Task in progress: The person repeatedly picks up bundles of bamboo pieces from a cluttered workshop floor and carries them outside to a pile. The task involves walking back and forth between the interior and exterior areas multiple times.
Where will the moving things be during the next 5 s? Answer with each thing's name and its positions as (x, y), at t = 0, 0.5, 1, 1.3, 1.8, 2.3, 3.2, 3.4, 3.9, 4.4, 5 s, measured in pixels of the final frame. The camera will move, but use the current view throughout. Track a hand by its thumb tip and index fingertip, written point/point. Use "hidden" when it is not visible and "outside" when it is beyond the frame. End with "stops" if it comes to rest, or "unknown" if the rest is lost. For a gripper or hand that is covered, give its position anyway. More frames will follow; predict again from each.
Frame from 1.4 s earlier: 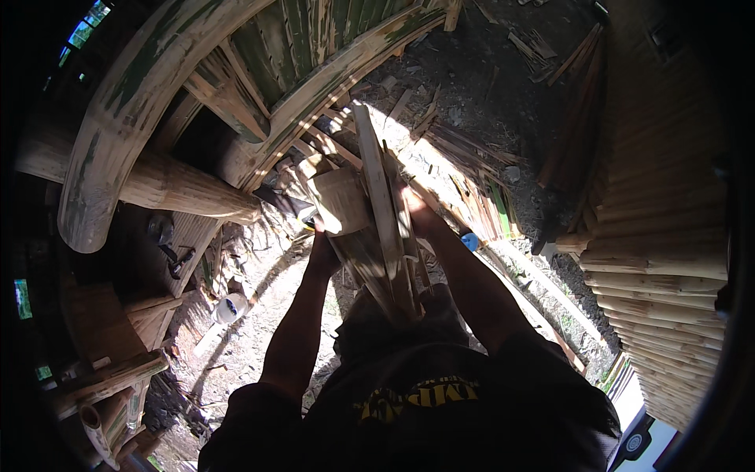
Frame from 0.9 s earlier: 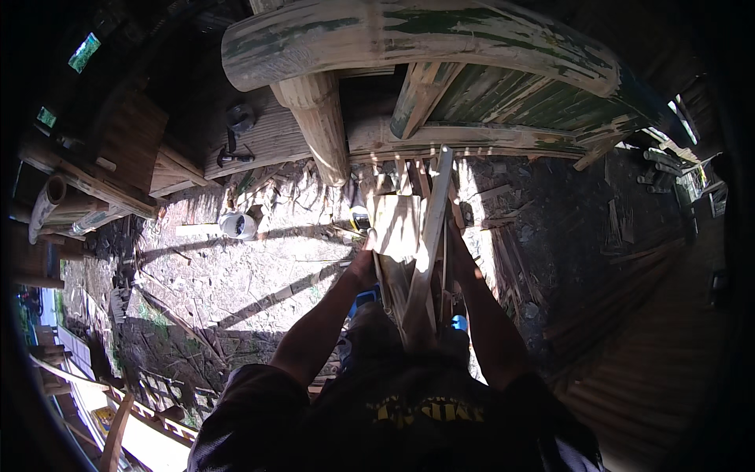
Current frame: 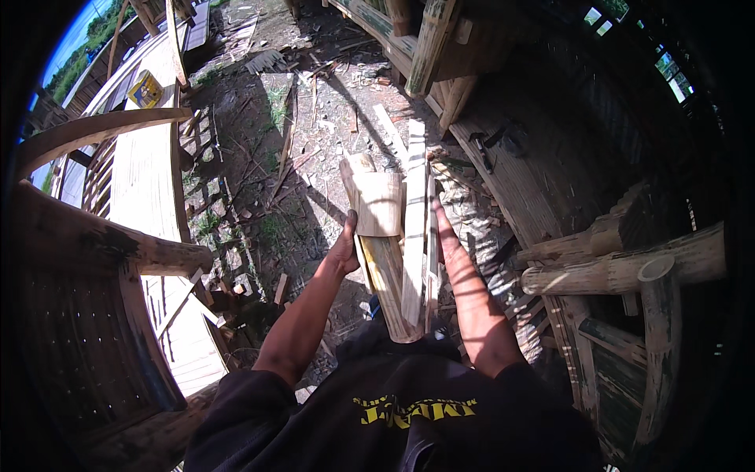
bundle of bamboo pieces: (392, 236) (302, 114) (243, 52) (238, 28) (246, 1) outside outside outside outside outside outside
left hand: (351, 211)/(381, 215) (265, 104)/(288, 108) (219, 50)/(236, 53) (219, 25)/(234, 28) outside/(244, 1) outside outside outside outside outside outside
right hand: (438, 203)/(416, 209) (326, 78)/(312, 96) (260, 27)/(248, 41) (255, 9)/(244, 21) outside outside outside outside outside outside outside

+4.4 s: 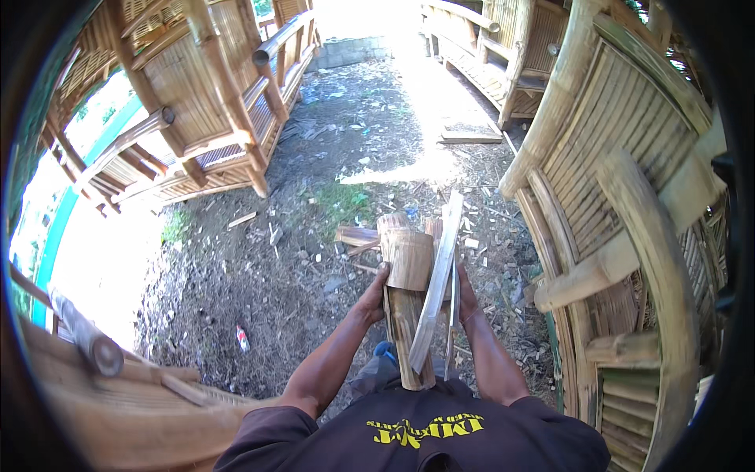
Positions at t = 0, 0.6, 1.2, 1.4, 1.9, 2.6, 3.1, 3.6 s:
bundle of bamboo pieces: (419, 293) (410, 114) (409, 63) (409, 55) (390, 40) (372, 25) (361, 25) (388, 5)
left hand: (387, 263)/(411, 268) (392, 95)/(403, 105) (397, 52)/(405, 57) (398, 47)/(406, 49) (380, 33)/(387, 38) (364, 20)/(368, 24) (354, 22)/(358, 25) outside/(383, 4)
right hand: (462, 261)/(438, 266) (433, 95)/(417, 102) (426, 55)/(418, 60) (422, 46)/(415, 53) (400, 33)/(395, 38) (377, 19)/(374, 25) (365, 22)/(362, 25) (396, 4)/(392, 8)

